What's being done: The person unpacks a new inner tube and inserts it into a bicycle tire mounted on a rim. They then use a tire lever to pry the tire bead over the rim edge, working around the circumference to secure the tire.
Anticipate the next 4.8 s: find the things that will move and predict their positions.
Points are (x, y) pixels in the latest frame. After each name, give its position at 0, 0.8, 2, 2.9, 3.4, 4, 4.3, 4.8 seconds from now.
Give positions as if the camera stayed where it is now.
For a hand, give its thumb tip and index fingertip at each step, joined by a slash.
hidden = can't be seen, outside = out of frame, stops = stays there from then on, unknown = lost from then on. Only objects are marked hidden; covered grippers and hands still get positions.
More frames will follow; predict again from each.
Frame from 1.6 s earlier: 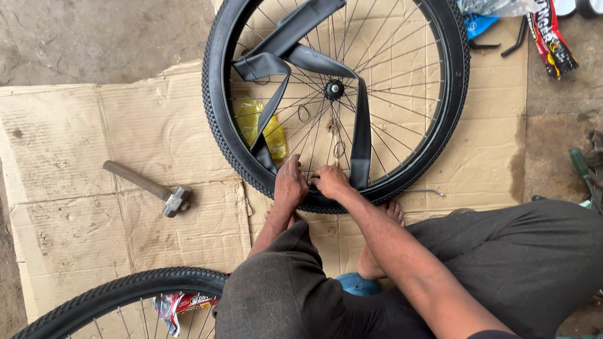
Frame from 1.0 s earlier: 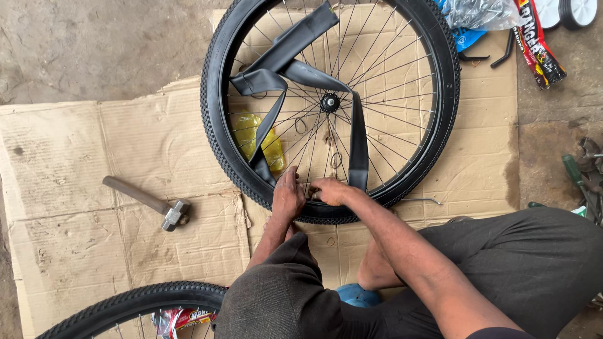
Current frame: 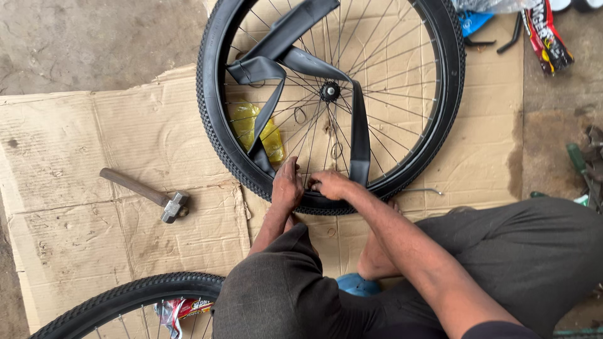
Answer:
flat black rubber inner tube: (294, 52) (294, 50) (318, 20) (351, 26) (391, 51) (365, 75) stops
left hand: (296, 173)/(295, 157) (297, 169)/(292, 154) (286, 193)/(289, 187) (272, 188)/(276, 181) (292, 204)/(298, 185) (288, 197)/(291, 181) (288, 204)/(290, 183) (273, 192)/(278, 173)
right hand: (304, 186)/(306, 179) (307, 183)/(304, 177) (333, 194)/(322, 197) (319, 147)/(310, 141) (336, 119)/(327, 118) (322, 168)/(305, 159) (315, 166)/(306, 161) (320, 192)/(307, 187)

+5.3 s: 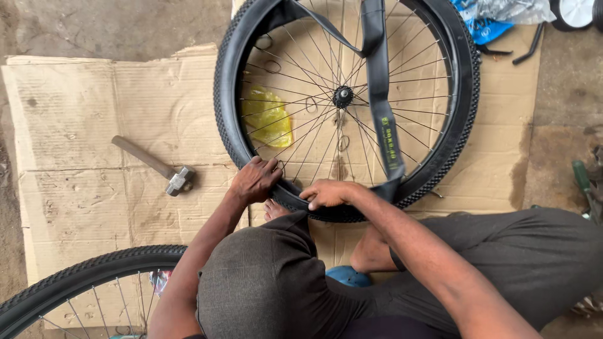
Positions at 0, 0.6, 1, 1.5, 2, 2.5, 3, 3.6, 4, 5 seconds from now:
spoked bicycle wheel with black tire: (343, 96) (343, 97) (341, 98) (340, 100) (340, 94) (342, 96) (342, 94) (336, 66) (339, 76) (338, 72)
flat black rubber inner tube: (378, 85) (378, 81) (375, 80) (374, 79) (381, 85) (409, 86) (395, 96) (372, 74) (365, 75) (373, 72)
left hand: (273, 184)/(275, 173) (303, 198)/(301, 191) (242, 153)/(253, 138) (289, 192)/(283, 185) (274, 198)/(282, 170) (299, 211)/(298, 178) (294, 204)/(312, 177) (275, 169)/(281, 162) (301, 187)/(304, 179) (279, 183)/(283, 146)
right hand: (308, 211)/(296, 198) (308, 206)/(306, 193) (321, 218)/(319, 209) (321, 215)/(317, 202) (367, 104)/(373, 96) (437, 62)/(445, 52) (343, 177)/(332, 170) (312, 175)/(303, 172) (318, 181)/(320, 180) (323, 131)/(317, 134)

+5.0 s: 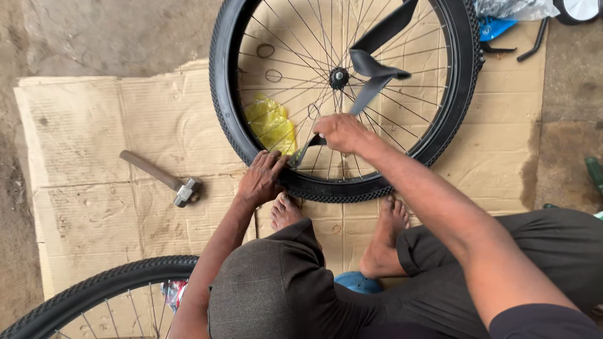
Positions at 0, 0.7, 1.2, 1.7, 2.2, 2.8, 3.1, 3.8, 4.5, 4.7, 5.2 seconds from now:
flat black rubber inner tube: (375, 75) (435, 98) (433, 89) (432, 94) (429, 77) (429, 60) (427, 63) (421, 111) (442, 126) (438, 131) (438, 129)
left hand: (285, 190)/(288, 153) (277, 175)/(291, 156) (281, 170)/(287, 158) (291, 177)/(284, 175) (330, 200)/(321, 176) (298, 186)/(295, 183) (280, 179)/(279, 166) (294, 186)/(299, 168) (271, 178)/(271, 163) (270, 178)/(271, 169) (284, 180)/(285, 173)
right hand: (327, 136)/(321, 139) (331, 177)/(330, 170) (325, 179)/(334, 178) (319, 210)/(333, 188) (308, 165)/(305, 159) (303, 192)/(296, 175) (346, 159)/(345, 148) (400, 145)/(388, 142) (336, 186)/(318, 172) (333, 181)/(320, 171) (326, 204)/(321, 198)

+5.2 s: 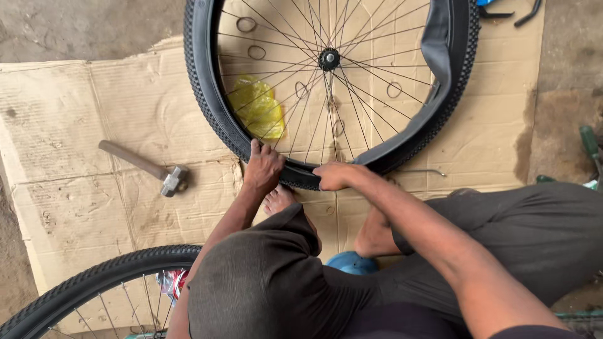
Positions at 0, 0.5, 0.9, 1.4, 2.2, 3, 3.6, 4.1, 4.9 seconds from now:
spoked bicycle wheel with black tire: (329, 59) (326, 55) (331, 58) (328, 57) (329, 60) (327, 60) (331, 62) (334, 62) (342, 58)
flat black rubber inner tube: (432, 104) (432, 84) (422, 98) (413, 109) (394, 139) hidden hidden hidden hidden
left hand: (276, 164)/(277, 157) (286, 172)/(283, 162) (306, 180)/(310, 163) (293, 177)/(296, 164) (299, 177)/(304, 165) (309, 186)/(313, 167) (308, 182)/(313, 168) (260, 132)/(235, 130) (259, 135)/(252, 127)
right hand: (319, 187)/(315, 181) (327, 170)/(308, 163) (312, 175)/(306, 167) (323, 169)/(311, 162) (318, 193)/(322, 181) (310, 189)/(307, 170) (348, 193)/(347, 179) (299, 174)/(294, 165) (311, 182)/(311, 163)

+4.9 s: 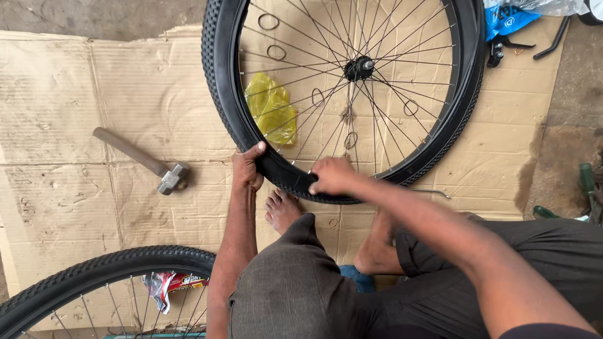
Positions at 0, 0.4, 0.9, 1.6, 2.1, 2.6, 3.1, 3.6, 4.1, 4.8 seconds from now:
left hand: (266, 138)/(258, 129) (259, 133)/(242, 127) (265, 132)/(251, 128) (248, 105)/(246, 100) (277, 149)/(256, 148) (257, 118)/(222, 110) (272, 138)/(221, 135) (267, 139)/(234, 135) (259, 127)/(243, 120) (251, 86)/(213, 78)
right hand: (311, 190)/(313, 170) (265, 158)/(264, 135) (316, 181)/(305, 167) (281, 174)/(279, 167) (296, 181)/(290, 170) (306, 179)/(295, 169) (307, 177)/(293, 173) (280, 169)/(279, 155) (262, 158)/(268, 156) (252, 141)/(261, 123)

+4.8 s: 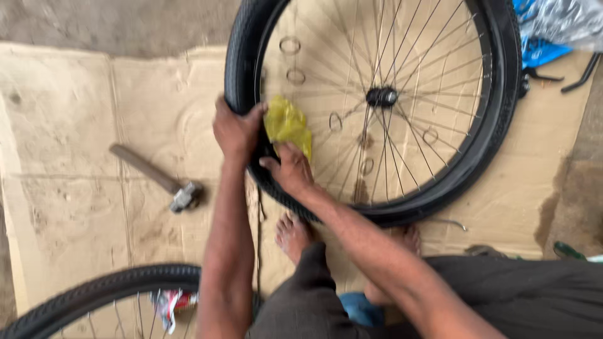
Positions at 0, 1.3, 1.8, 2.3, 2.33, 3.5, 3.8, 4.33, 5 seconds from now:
left hand: (267, 106)/(229, 97) (275, 147)/(258, 133) (269, 131)/(234, 117) (296, 174)/(285, 168) (295, 172)/(284, 165) (268, 126)/(235, 110) (305, 178)/(283, 176) (274, 146)/(265, 132) (270, 141)/(235, 130)
right hand: (265, 160)/(275, 143) (278, 174)/(277, 168) (291, 183)/(289, 174) (309, 188)/(307, 178) (309, 187)/(309, 177) (301, 192)/(298, 181) (324, 211)/(313, 202) (293, 180)/(292, 182) (283, 166)/(286, 157)

